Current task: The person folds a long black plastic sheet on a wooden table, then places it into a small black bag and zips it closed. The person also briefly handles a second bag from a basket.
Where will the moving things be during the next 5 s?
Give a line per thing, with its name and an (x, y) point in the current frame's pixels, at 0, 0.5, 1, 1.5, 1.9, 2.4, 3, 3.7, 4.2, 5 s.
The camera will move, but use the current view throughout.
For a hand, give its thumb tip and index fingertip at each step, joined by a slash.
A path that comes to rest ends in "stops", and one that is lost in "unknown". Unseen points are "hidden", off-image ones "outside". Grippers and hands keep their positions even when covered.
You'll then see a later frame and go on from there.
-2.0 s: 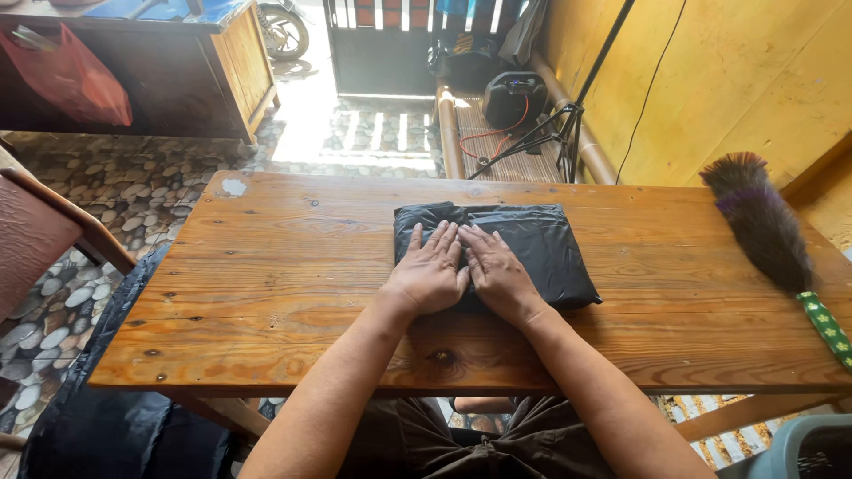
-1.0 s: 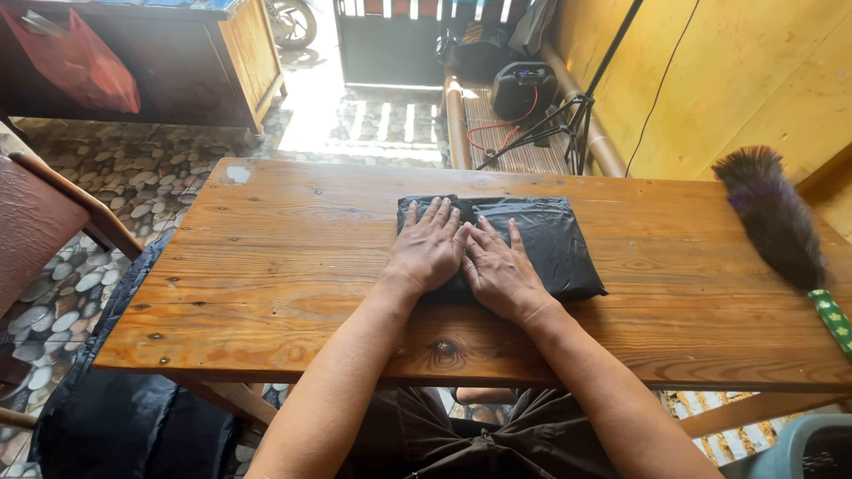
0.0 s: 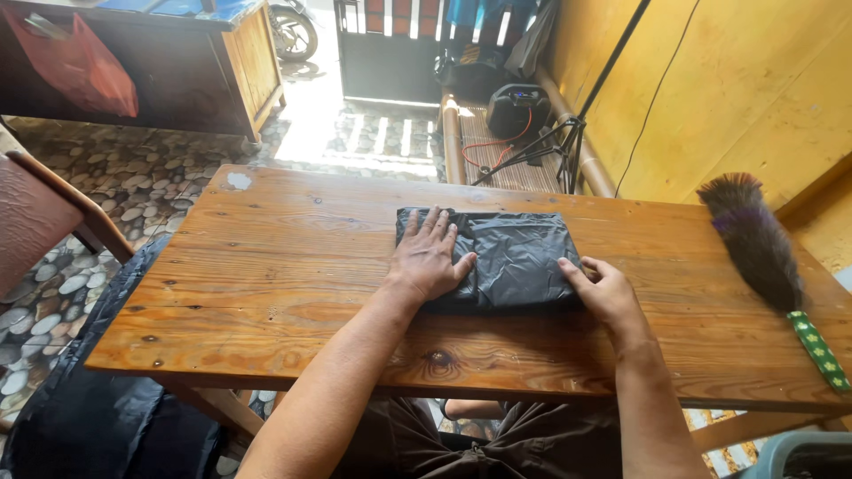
folded black plastic sheet: (489, 259) (493, 255) (451, 235) (434, 240) (439, 242) (446, 253) (435, 255) (431, 256) (445, 251) (452, 231)
left hand: (478, 254)/(453, 228) (476, 256)/(455, 221) (461, 252)/(450, 238) (404, 190)/(420, 202) (427, 215)/(396, 230) (426, 209)/(413, 197) (419, 212)/(410, 205) (420, 216)/(410, 207) (407, 204)/(391, 225) (402, 198)/(406, 223)
right hand: (558, 263)/(580, 260) (559, 256)/(567, 257) (462, 276)/(459, 228) (456, 289)/(436, 246) (437, 312)/(433, 251) (460, 240)/(439, 241) (433, 243)/(440, 218) (433, 246)/(440, 220) (446, 228)/(468, 230) (462, 242)/(474, 227)

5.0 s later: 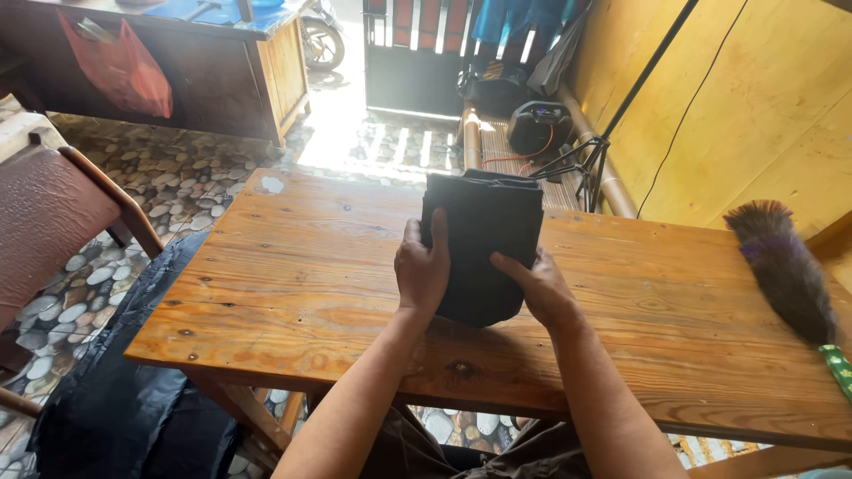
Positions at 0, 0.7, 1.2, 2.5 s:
folded black plastic sheet: (481, 246) (482, 250) (476, 252) (510, 291)
left hand: (435, 212)/(435, 236) (429, 200)/(445, 236) (473, 218)/(459, 233) (466, 263)/(454, 250)
right hand: (490, 257)/(502, 243) (487, 255)/(493, 239) (494, 247)/(499, 237) (537, 302)/(536, 268)

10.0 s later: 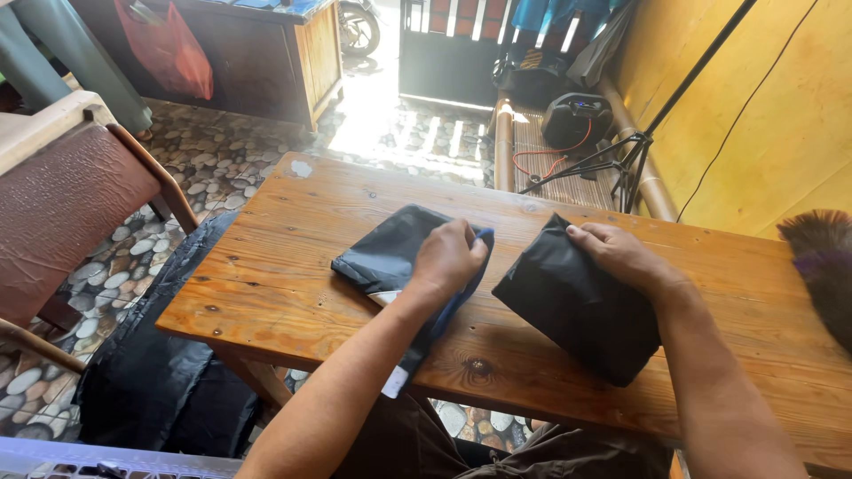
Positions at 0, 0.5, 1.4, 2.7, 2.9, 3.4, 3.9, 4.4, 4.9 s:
folded black plastic sheet: (579, 301) (564, 271) (540, 267) (551, 298) (539, 282) (540, 299) hidden hidden hidden
black VISION pouch with blue trim: (406, 255) (417, 235) (416, 216) (505, 134) (533, 134) (567, 172) (557, 275) stops
left hand: (479, 243)/(472, 246) (489, 204)/(488, 186) (506, 198)/(495, 182) (568, 229)/(536, 194) (505, 220)/(445, 177) (549, 261)/(512, 232) (523, 342)/(502, 298) (533, 329)/(509, 291) (524, 307)/(504, 293)
right hand: (568, 229)/(565, 248) (571, 205)/(578, 217) (546, 211)/(554, 201) (576, 231)/(583, 204) (593, 223)/(601, 209) (588, 260)/(591, 229) (559, 341)/(562, 300) (553, 322)/(562, 303) (547, 309)/(559, 307)

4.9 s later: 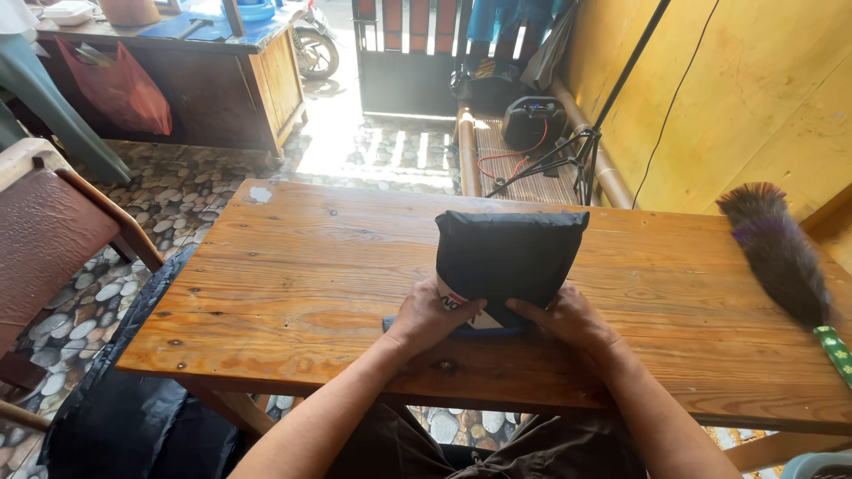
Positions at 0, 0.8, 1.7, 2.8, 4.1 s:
black VISION pouch with blue trim: (506, 269) (455, 236) (506, 278) stops
left hand: (482, 304)/(464, 293) (478, 267)/(489, 271) (495, 239)/(490, 238) (492, 220)/(495, 203) (511, 237)/(506, 224)
right hand: (506, 304)/(518, 301) (493, 249)/(517, 222) (516, 260)/(506, 220) (527, 236)/(521, 233) (531, 233)/(515, 231)

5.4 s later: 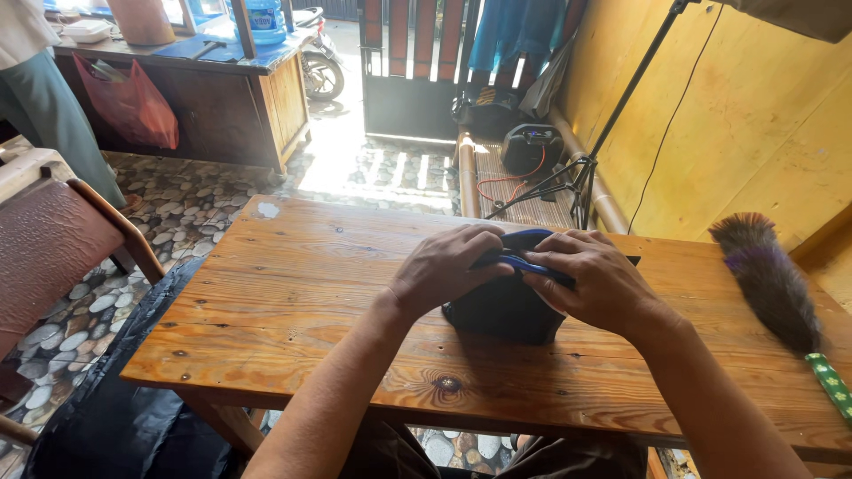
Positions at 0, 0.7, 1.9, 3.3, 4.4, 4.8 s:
left hand: (507, 269)/(501, 249) (504, 264)/(494, 258) (488, 264)/(484, 244) (486, 263)/(490, 247) (484, 253)/(481, 257) (485, 253)/(485, 250)
right hand: (527, 280)/(521, 262) (527, 270)/(526, 263) (509, 255)/(507, 253) (497, 251)/(494, 247) (504, 270)/(505, 246) (499, 265)/(499, 251)

